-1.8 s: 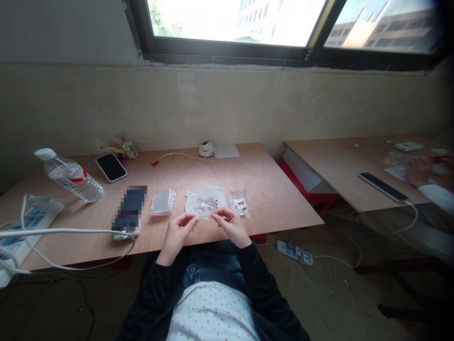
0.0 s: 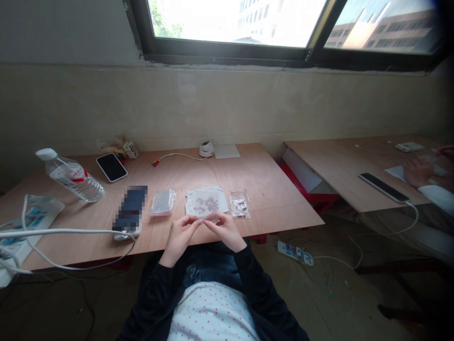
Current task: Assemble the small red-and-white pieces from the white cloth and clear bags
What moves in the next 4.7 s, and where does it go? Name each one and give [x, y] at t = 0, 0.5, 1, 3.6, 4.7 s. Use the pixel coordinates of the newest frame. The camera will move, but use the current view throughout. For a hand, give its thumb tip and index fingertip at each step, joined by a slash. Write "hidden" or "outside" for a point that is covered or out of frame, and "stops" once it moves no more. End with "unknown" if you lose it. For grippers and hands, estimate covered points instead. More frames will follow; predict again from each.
small clear zip bag: [201, 207] [200, 208] [198, 208] [172, 198] [174, 196]
stack of empty clear zip bags: [162, 202] [162, 202] [162, 202] [171, 201] [173, 198]
left hand: [202, 221]/[202, 222] [200, 221]/[200, 223] [193, 218]/[192, 218] [171, 204]/[166, 197] [174, 203]/[173, 193]
right hand: [206, 221]/[206, 223] [205, 220]/[203, 221] [202, 216]/[198, 216] [179, 209]/[179, 195] [177, 207]/[177, 196]

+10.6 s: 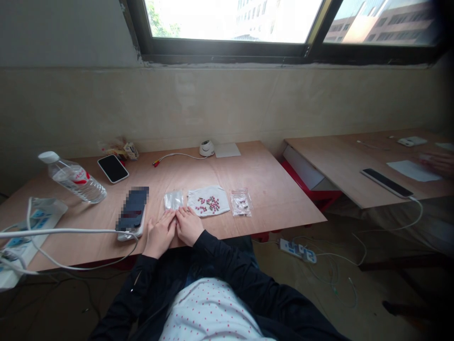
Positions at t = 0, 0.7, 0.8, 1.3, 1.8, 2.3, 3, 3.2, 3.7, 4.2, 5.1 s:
small clear zip bag: [240, 202] [240, 202] [240, 202] [240, 202] [241, 203] [241, 194] [218, 223] [214, 224] [216, 234] stops
left hand: [174, 222]/[178, 212] [175, 218]/[179, 213] [174, 216]/[179, 213] [174, 210]/[176, 212] [198, 223]/[203, 220] [206, 221]/[208, 212] [210, 219]/[207, 215] [207, 216]/[197, 208] [219, 228]/[213, 238] [214, 224]/[214, 230] [208, 225]/[207, 232]
right hand: [177, 223]/[176, 211] [213, 194]/[208, 187] [232, 191]/[227, 185] [246, 194]/[245, 191] [245, 196]/[244, 192] [246, 195]/[251, 192] [226, 216]/[228, 220] [223, 222]/[227, 225] [216, 227]/[217, 234] [213, 223]/[216, 230] [208, 221]/[212, 232]

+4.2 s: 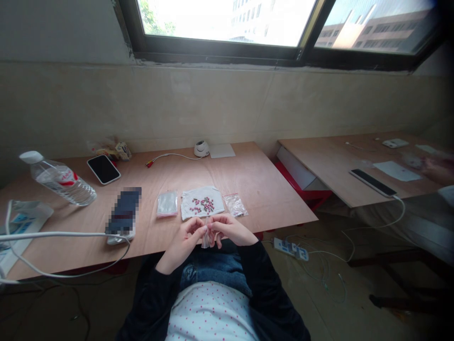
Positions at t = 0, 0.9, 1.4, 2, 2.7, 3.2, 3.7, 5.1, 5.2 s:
small clear zip bag: [207, 237] [207, 237] [207, 237] [215, 232] [220, 233] [218, 196] [210, 195] [197, 209] [197, 209]
left hand: [208, 227]/[208, 232] [202, 227]/[201, 234] [205, 229]/[204, 232] [212, 234]/[215, 225] [212, 231]/[217, 226] [185, 206]/[189, 205] [192, 211]/[193, 208] [194, 220]/[194, 221] [194, 221]/[193, 221]
right hand: [207, 226]/[210, 233] [202, 223]/[206, 235] [210, 229]/[216, 243] [215, 235]/[216, 246] [221, 218]/[209, 218] [218, 191]/[218, 191] [205, 197]/[211, 191] [205, 217]/[206, 222] [206, 217]/[206, 221]

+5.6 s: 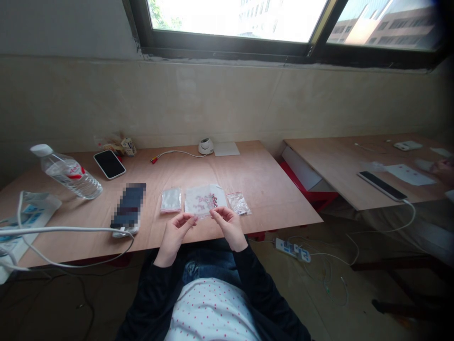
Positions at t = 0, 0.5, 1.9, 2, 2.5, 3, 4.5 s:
small clear zip bag: [202, 203] [200, 204] [199, 203] [199, 203] [199, 203] [199, 204] [173, 200]
left hand: [197, 218]/[196, 219] [195, 218]/[193, 220] [197, 219]/[197, 220] [198, 220]/[198, 220] [198, 220]/[199, 220] [197, 219]/[197, 219] [176, 207]/[175, 208]
right hand: [212, 212]/[212, 213] [210, 212]/[210, 214] [205, 217]/[204, 218] [205, 217]/[204, 218] [203, 218]/[202, 219] [205, 215]/[205, 216] [186, 203]/[184, 208]

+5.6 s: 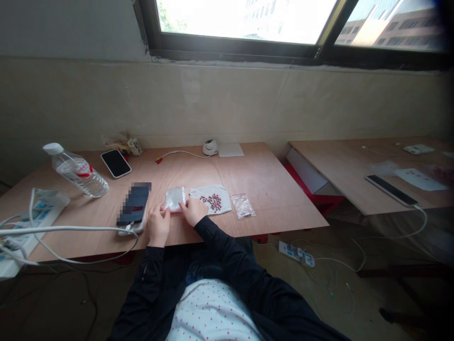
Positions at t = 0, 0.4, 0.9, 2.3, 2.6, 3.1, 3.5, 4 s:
clear zip bag of small pieces: [243, 206] [240, 195] [240, 210] [210, 241] [211, 247] [209, 240] [210, 238] [205, 234]
left hand: [168, 208]/[164, 203] [177, 207]/[175, 201] [202, 217]/[203, 213] [210, 228]/[210, 239] [214, 234]/[211, 243] [210, 230]/[209, 243] [212, 233]/[210, 243] [200, 225]/[196, 234]
right hand: [181, 203]/[186, 208] [232, 195]/[237, 196] [241, 204]/[244, 200] [212, 226]/[209, 236] [210, 230]/[209, 241] [211, 229]/[213, 243] [210, 227]/[213, 241] [211, 231]/[219, 243]

